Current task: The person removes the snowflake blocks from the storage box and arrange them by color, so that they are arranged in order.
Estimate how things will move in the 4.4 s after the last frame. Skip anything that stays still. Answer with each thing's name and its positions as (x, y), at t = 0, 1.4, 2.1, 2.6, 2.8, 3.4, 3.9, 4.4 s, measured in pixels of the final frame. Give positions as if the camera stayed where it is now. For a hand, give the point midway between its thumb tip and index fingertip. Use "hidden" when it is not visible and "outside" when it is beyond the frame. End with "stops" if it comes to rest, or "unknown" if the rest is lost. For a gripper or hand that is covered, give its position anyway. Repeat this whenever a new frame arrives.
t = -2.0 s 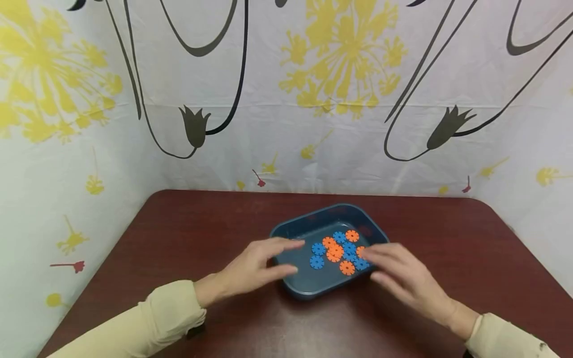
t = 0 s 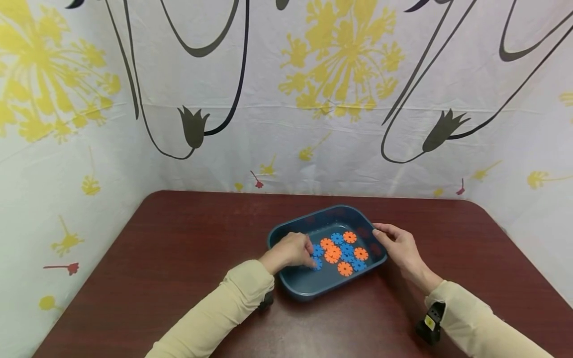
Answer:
blue snowflake block: (317, 265) (317, 263) (318, 263) (322, 254) (320, 237) (251, 223) (235, 240) (234, 241)
left hand: (319, 261) (321, 264) (322, 263) (327, 251) (324, 236) (254, 220) (239, 237) (237, 240)

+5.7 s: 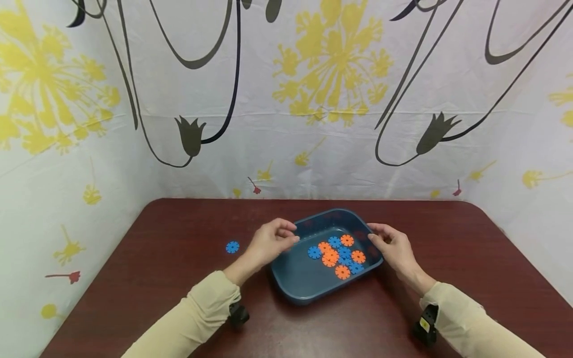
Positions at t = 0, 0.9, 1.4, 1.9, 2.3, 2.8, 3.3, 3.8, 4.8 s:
blue snowflake block: (314, 253) (314, 253) (315, 251) (314, 253) (315, 254) (317, 254) (321, 247) (308, 230) (221, 239)
left hand: (302, 235) (322, 246) (321, 250) (320, 253) (320, 254) (324, 253) (327, 245) (312, 228) (225, 236)

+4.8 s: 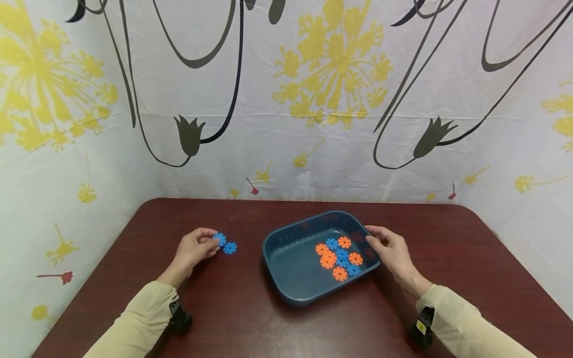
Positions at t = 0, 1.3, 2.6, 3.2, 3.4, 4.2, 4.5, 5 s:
left hand: (223, 237) (216, 248) (336, 250) (356, 263) (359, 265) stops

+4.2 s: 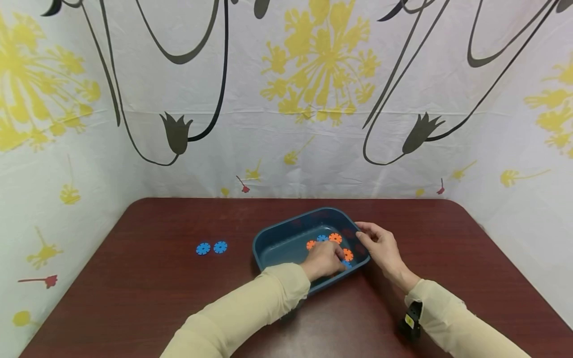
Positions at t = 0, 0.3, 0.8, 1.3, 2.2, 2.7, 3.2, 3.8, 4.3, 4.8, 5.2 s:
blue snowflake block: (346, 266) (346, 265) (346, 265) (346, 264) (339, 250) (326, 236) (295, 223) (244, 224) (200, 237) (184, 247) (183, 248)
left hand: (352, 267) (351, 267) (350, 266) (351, 265) (346, 251) (331, 235) (299, 221) (247, 222) (203, 233) (187, 244) (186, 247)

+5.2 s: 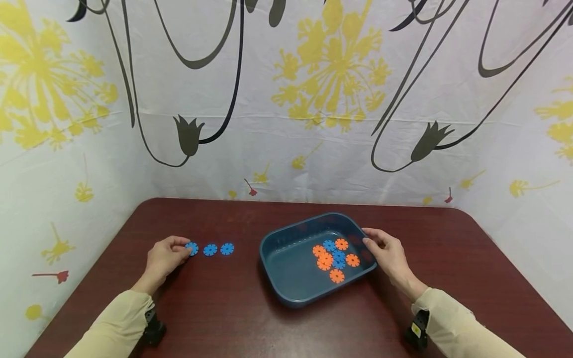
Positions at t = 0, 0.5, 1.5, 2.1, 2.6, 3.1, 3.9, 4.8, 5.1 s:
left hand: (194, 247) (193, 249) (273, 233) (327, 237) (335, 241) stops

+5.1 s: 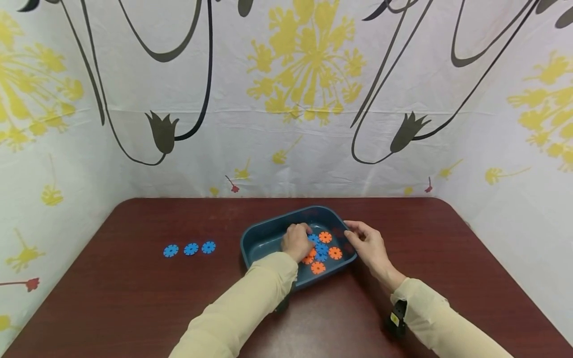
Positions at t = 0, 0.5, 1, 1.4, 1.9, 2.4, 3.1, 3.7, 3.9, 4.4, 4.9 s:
blue snowflake block: (313, 239) (313, 239) (306, 237) (306, 233) (287, 227) (237, 225) (175, 237) (152, 248) stops
left hand: (318, 239) (317, 240) (311, 238) (311, 233) (290, 226) (240, 221) (177, 233) (155, 244) stops

